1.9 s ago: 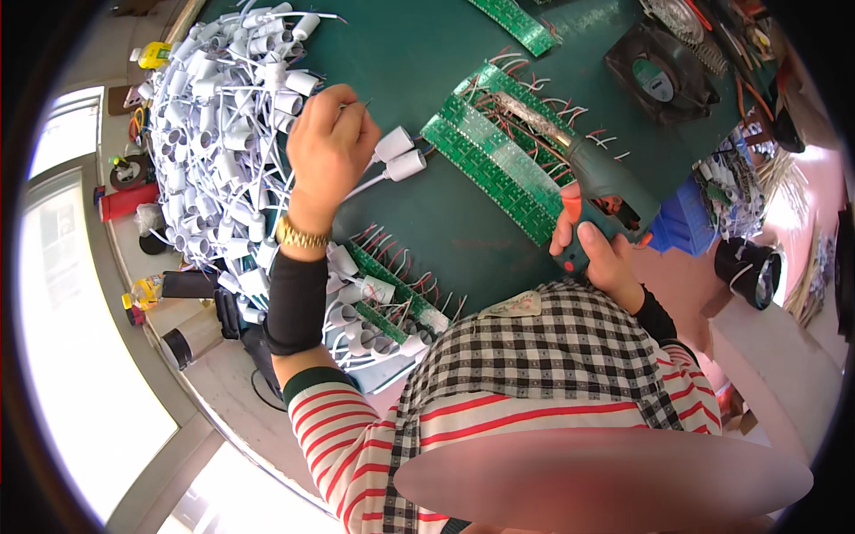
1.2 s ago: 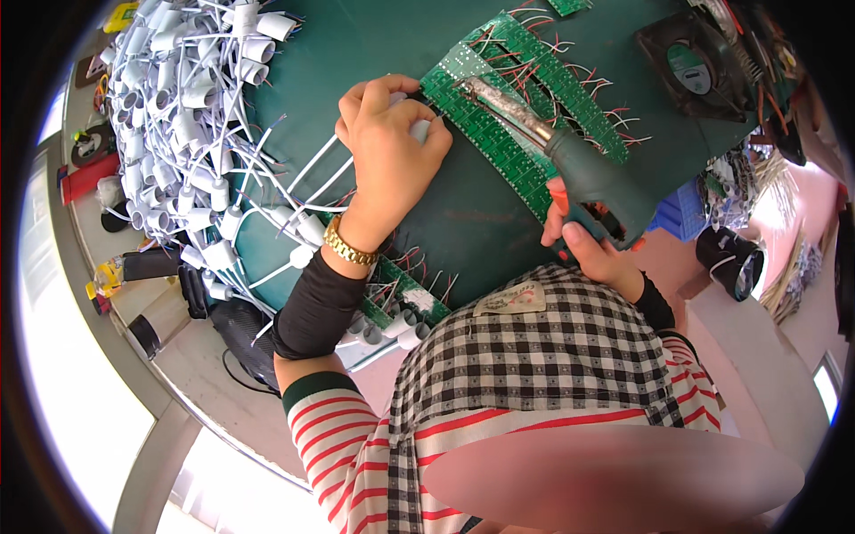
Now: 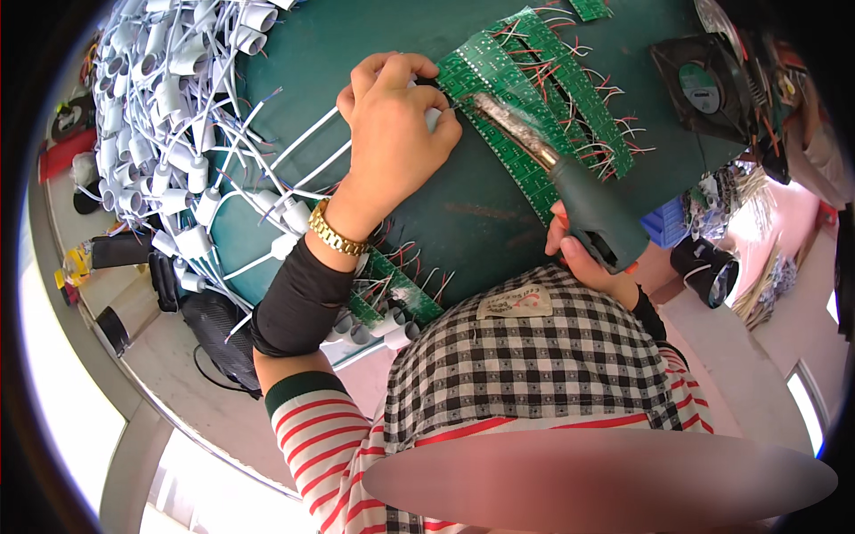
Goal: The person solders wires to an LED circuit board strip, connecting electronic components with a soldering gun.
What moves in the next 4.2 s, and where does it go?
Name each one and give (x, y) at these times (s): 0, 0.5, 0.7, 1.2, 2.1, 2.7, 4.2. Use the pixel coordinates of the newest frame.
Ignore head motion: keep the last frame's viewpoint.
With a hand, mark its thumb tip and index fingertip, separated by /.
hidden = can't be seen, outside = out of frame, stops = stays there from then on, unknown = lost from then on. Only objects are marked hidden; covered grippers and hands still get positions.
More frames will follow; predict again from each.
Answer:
soldering gun: (588, 203) (587, 199) (588, 200) (594, 199) (612, 198) stops
right hand: (555, 242)/(550, 217) (557, 243)/(552, 217) (558, 241)/(554, 221) (562, 240)/(559, 225) (582, 246)/(575, 197) (588, 234)/(583, 188) (585, 236)/(577, 192)

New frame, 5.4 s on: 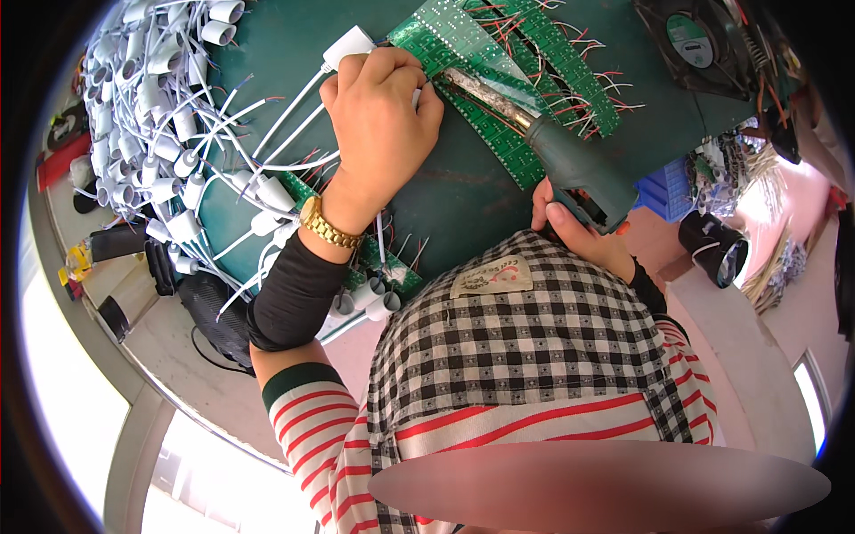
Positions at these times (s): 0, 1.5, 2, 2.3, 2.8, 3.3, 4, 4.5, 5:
soldering gun: (574, 166) (611, 159) (602, 165) (580, 172) (581, 175) (610, 174) (624, 160) (633, 167) (623, 153)
white lamp socket with cable: (415, 99) (414, 101) (414, 103) (415, 103) (420, 101) (423, 100) (382, 85) (397, 56) (396, 57)
left hand: (422, 87)/(419, 84) (427, 90)/(423, 82) (424, 94)/(421, 93) (422, 93)/(419, 92) (424, 91)/(422, 89) (424, 88)/(421, 87) (400, 125)/(407, 84) (331, 42)/(363, 11) (112, 85)/(109, 85)
right hand: (543, 209)/(538, 203) (573, 204)/(565, 156) (565, 210)/(554, 162) (550, 216)/(541, 184) (549, 218)/(549, 200) (573, 218)/(560, 163) (591, 209)/(576, 158) (609, 218)/(589, 166) (594, 208)/(577, 157)

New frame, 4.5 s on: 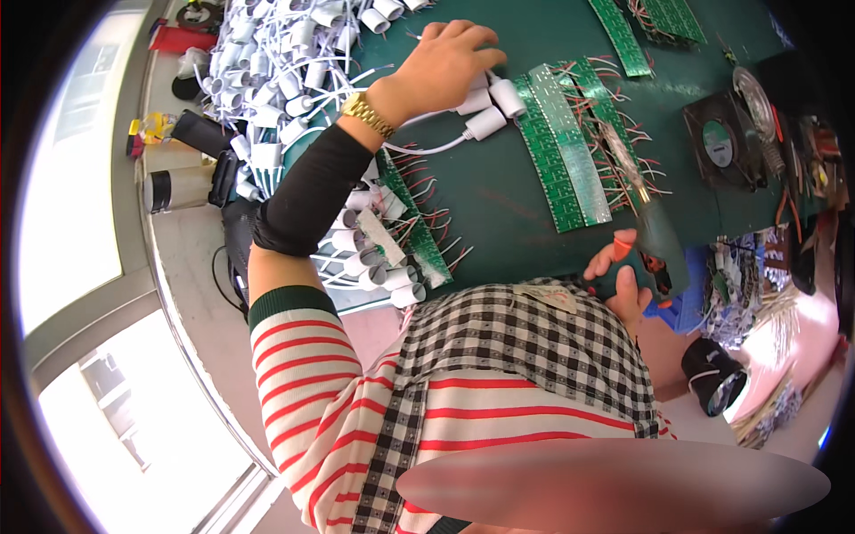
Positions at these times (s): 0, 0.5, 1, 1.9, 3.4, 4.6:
soldering gun: (655, 234) (649, 220) (654, 211) (647, 211) (633, 245) (603, 250)
left hand: (462, 68)/(493, 56) (294, 0)/outside (308, 58)/(275, 41) (451, 17)/(450, 11) (504, 145)/(501, 140) (508, 148)/(508, 141)
right hand: (627, 269)/(621, 229) (617, 257)/(613, 218) (621, 242)/(617, 211) (615, 237)/(611, 206) (594, 264)/(596, 234) (570, 279)/(567, 257)

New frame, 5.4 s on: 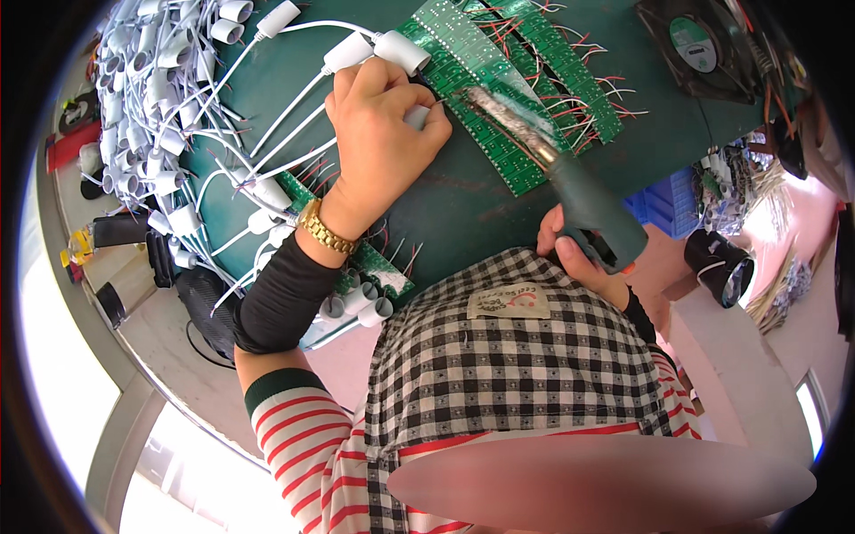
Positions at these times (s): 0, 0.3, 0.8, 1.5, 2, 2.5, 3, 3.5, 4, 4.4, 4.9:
soldering gun: (588, 203) (614, 190) (610, 169) (589, 190) (578, 196) (628, 179) (626, 175) (619, 168) (621, 179) (629, 185) (599, 214)
white lamp socket with cable: (278, 19) (278, 19) (278, 19) (278, 19) (278, 19) (278, 19) (278, 19) (286, 12) (306, 130) (428, 139) (432, 125)
left hand: (427, 109)/(426, 101) (427, 107)/(426, 99) (433, 107)/(428, 102) (431, 101)/(429, 99) (429, 102)/(427, 100) (433, 100)/(430, 96) (427, 99)/(426, 90) (292, 13)/outside (318, 113)/(328, 83) (439, 132)/(436, 127) (442, 116)/(437, 116)
right hand: (546, 246)/(544, 221) (579, 242)/(564, 190) (573, 222)/(562, 175) (554, 237)/(544, 206) (547, 238)/(545, 221) (592, 227)/(578, 175) (589, 220)/(574, 171) (581, 211)/(569, 166) (583, 217)/(568, 169) (587, 227)/(570, 175) (563, 256)/(553, 209)

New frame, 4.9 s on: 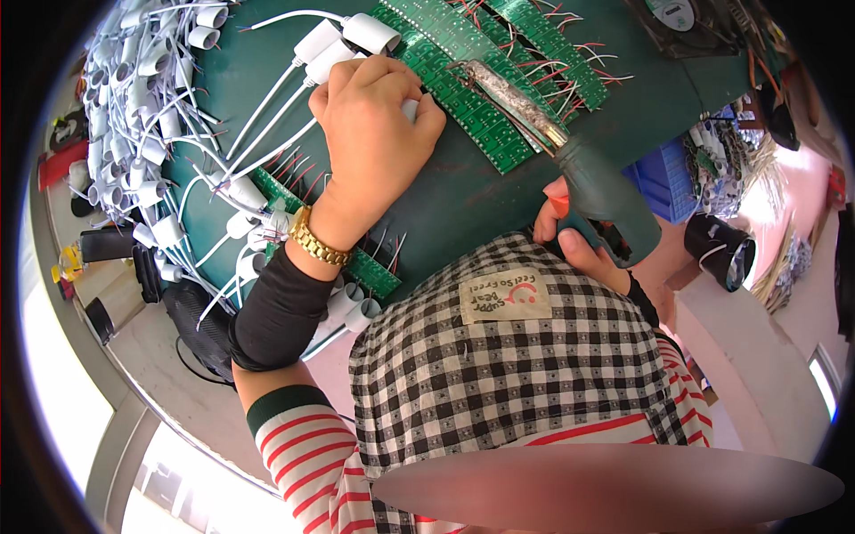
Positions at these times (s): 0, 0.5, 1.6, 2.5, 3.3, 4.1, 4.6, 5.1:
soldering gun: (598, 187) (583, 199) (587, 202) (665, 198) (619, 174) (580, 192) (575, 196) (606, 190)
right hand: (562, 237)/(547, 186) (546, 244)/(539, 199) (546, 241)/(546, 211) (608, 236)/(606, 173) (579, 219)/(573, 173) (554, 229)/(545, 197) (548, 232)/(546, 218) (567, 231)/(557, 184)

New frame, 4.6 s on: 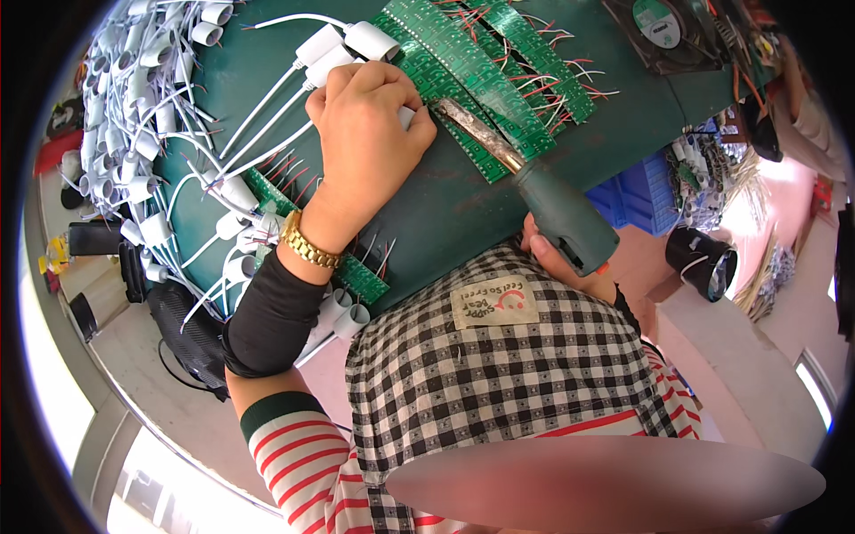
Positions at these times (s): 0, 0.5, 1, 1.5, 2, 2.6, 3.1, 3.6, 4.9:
soldering gun: (558, 207) (589, 201) (588, 204) (586, 209) (580, 196) (576, 199) (590, 210) stops
white lamp socket with cable: (406, 117) (414, 114) (414, 112) (395, 122) (408, 72) (400, 78) (400, 78) (400, 78) hidden
white lamp socket with cable: hidden hidden hidden hidden hidden hidden hidden (417, 183) (414, 86)
left hand: (414, 110)/(409, 110) (421, 108)/(413, 107) (412, 108)/(410, 103) (324, 155)/(335, 107) (308, 9)/outside unknown
right hand: (531, 241)/(530, 228) (551, 240)/(542, 194) (549, 238)/(541, 196) (548, 238)/(542, 193) (544, 228)/(541, 181) (539, 228)/(536, 187) (549, 234)/(543, 189) (553, 232)/(555, 185) (550, 235)/(549, 184)

